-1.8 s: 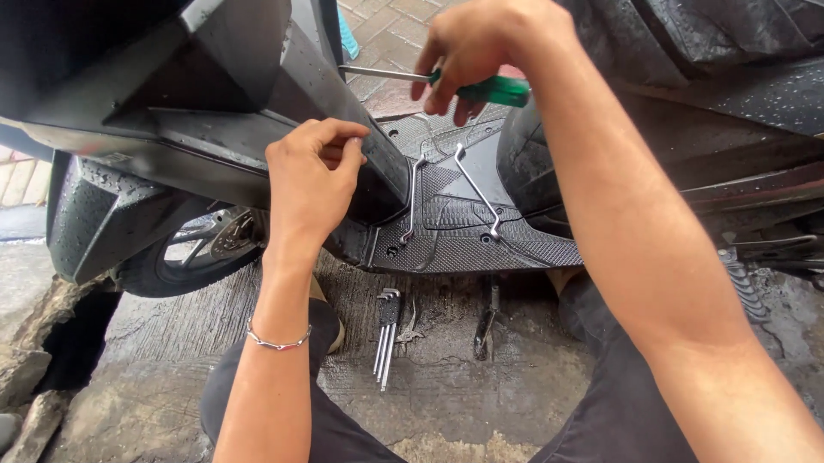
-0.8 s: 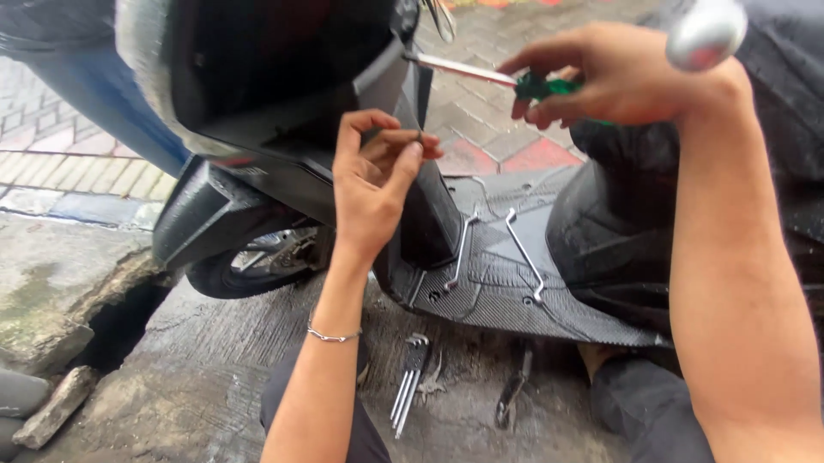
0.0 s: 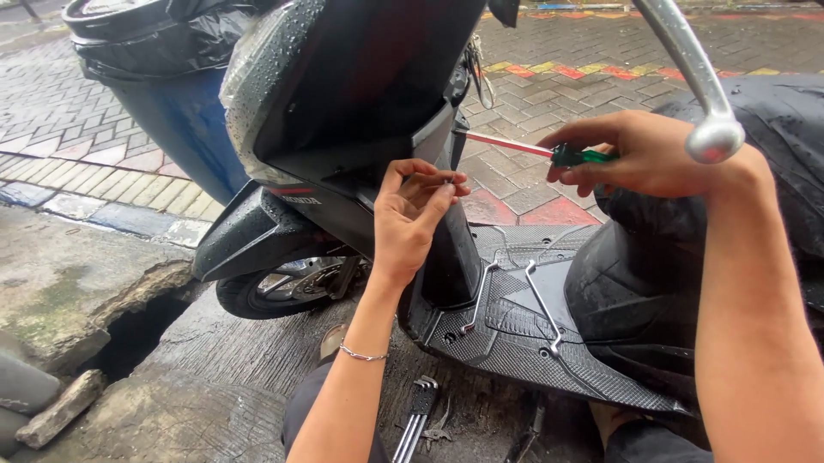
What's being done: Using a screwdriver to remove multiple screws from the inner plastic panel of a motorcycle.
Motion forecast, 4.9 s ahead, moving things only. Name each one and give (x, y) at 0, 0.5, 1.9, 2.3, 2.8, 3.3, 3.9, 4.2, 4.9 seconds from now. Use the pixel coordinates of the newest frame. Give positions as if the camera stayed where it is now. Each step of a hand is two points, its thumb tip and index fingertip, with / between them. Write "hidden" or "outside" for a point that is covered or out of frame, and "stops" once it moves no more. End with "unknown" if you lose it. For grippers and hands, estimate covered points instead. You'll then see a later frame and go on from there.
green-handled screwdriver: (561, 156) (562, 118) (500, 224) (501, 220) (495, 221) (500, 220) (498, 222) (499, 222) (501, 216)
left hand: (454, 190)/(440, 179) (487, 256)/(494, 259) (504, 363)/(510, 359) (518, 369)/(525, 366) (521, 370)/(534, 367) (520, 347)/(526, 357) (511, 352)/(521, 359) (510, 358)/(521, 357) (500, 333)/(507, 330)
right hand: (561, 178)/(540, 151) (557, 146)/(550, 117) (506, 253)/(515, 240) (508, 250)/(515, 237) (503, 246)/(511, 237) (508, 244)/(514, 228) (502, 251)/(514, 235) (503, 250)/(516, 234) (508, 233)/(519, 216)

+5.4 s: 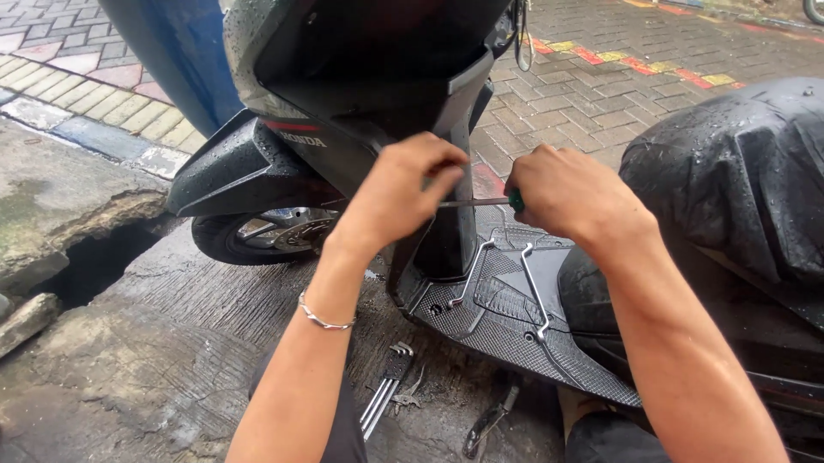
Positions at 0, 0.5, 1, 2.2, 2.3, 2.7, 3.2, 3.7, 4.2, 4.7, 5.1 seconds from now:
green-handled screwdriver: (514, 199) (509, 184) (503, 166) (516, 185) (514, 176) (519, 180) (506, 179) (508, 181) (504, 172) (509, 164) (503, 164)
left hand: (469, 184)/(476, 168) (484, 205)/(480, 201) (470, 194)/(475, 193) (462, 197)/(463, 206) (468, 196)/(465, 202) (471, 197)/(469, 196) (461, 200)/(461, 202) (464, 208)/(454, 196) (468, 207)/(461, 197) (464, 202)/(456, 193) (463, 200)/(451, 187)
right hand: (521, 212)/(519, 201) (492, 213)/(503, 175) (614, 40)/(578, 86) (600, 127)/(592, 156) (601, 125)/(593, 157) (592, 112)/(579, 138) (529, 125)/(560, 177) (510, 172)/(525, 109) (507, 175)/(531, 73) (523, 157)/(548, 66) (528, 106)/(546, 86)

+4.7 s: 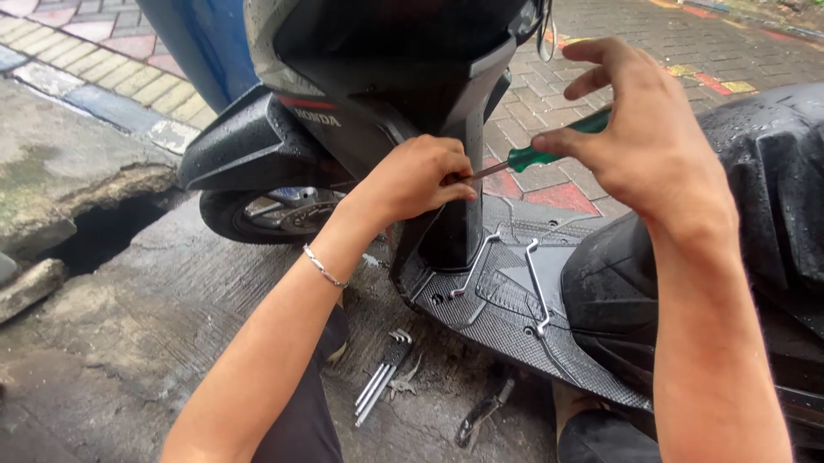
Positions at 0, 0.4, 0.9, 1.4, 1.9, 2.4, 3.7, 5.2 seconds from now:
green-handled screwdriver: (519, 159) (512, 159) (508, 160) (501, 154) (514, 162) (507, 149) (504, 153) (464, 116)
left hand: (472, 196)/(464, 186) (471, 194)/(459, 180) (469, 202)/(459, 189) (470, 199)/(457, 187) (471, 200)/(457, 186) (474, 198)/(460, 186) (474, 204)/(457, 201) (474, 149)/(468, 155)
right hand: (533, 151)/(563, 62) (541, 101)/(560, 82) (536, 96)/(561, 101) (519, 94)/(558, 74) (544, 108)/(565, 52) (525, 97)/(561, 54) (538, 102)/outside (440, 204)/(440, 197)

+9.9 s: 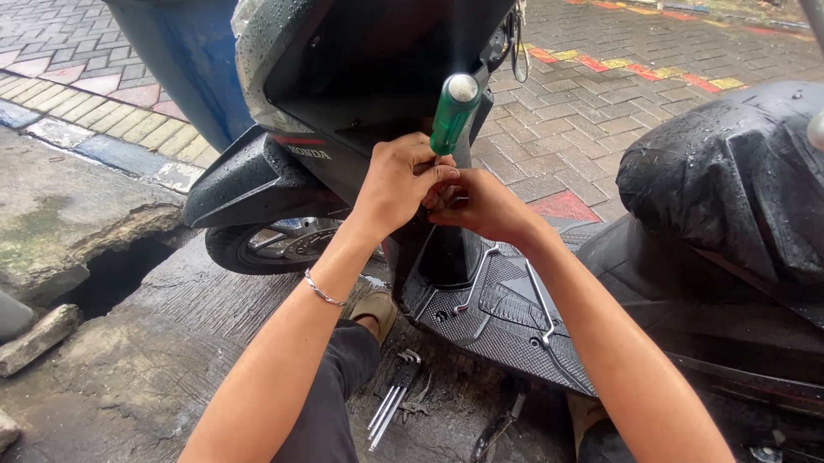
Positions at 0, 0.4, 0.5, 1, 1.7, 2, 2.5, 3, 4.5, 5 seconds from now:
green-handled screwdriver: (442, 143) (440, 144) (441, 146) (439, 143) (442, 147) (440, 147) (440, 146) (418, 143) (395, 122) (398, 126)
small dark screw: hidden hidden hidden hidden hidden hidden hidden hidden (445, 201) (428, 207)
left hand: (448, 168)/(450, 168) (448, 168)/(449, 168) (448, 168)/(448, 168) (449, 168)/(449, 168) (453, 170)/(451, 169) (451, 170)/(450, 169) (451, 168)/(452, 168) (454, 168)/(457, 158) (444, 154)/(457, 138) (444, 156)/(458, 144)
right hand: (426, 220)/(431, 203) (425, 220)/(428, 208) (425, 219)/(426, 207) (424, 217)/(425, 208) (423, 219)/(426, 209) (425, 218)/(428, 207) (459, 204)/(453, 190) (471, 174)/(469, 159) (444, 207)/(443, 196) (431, 214)/(430, 205)

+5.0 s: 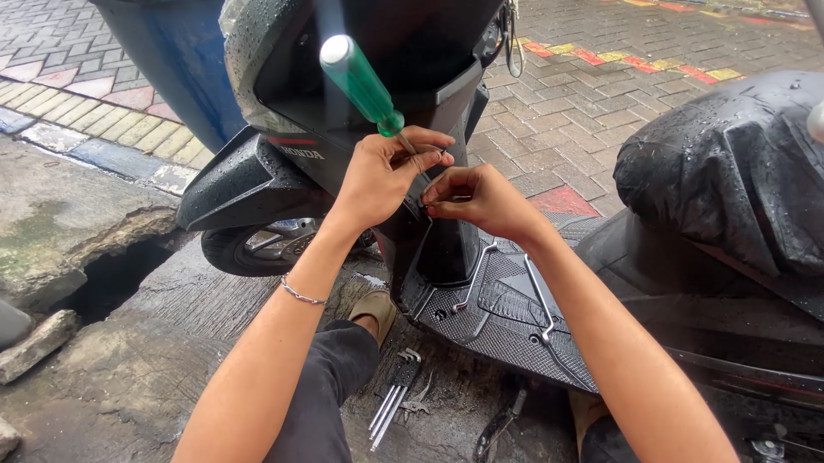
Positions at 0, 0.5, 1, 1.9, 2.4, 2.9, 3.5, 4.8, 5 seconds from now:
green-handled screwdriver: (391, 125) (388, 126) (392, 126) (456, 153) (548, 197) (608, 194) (526, 212) (512, 199) (510, 197)
left hand: (439, 155)/(453, 142) (440, 154)/(452, 146) (442, 156)/(453, 148) (462, 188)/(470, 186) (509, 211)/(493, 201) (512, 200)/(535, 187) (532, 227)/(524, 207) (519, 213)/(510, 195) (515, 223)/(514, 191)
right hand: (428, 213)/(426, 204) (431, 216)/(425, 209) (431, 208)/(436, 213) (505, 208)/(477, 88) (567, 229)/(556, 207) (623, 218)/(625, 203) (555, 233)/(539, 213) (525, 219)/(516, 192) (518, 212)/(518, 200)

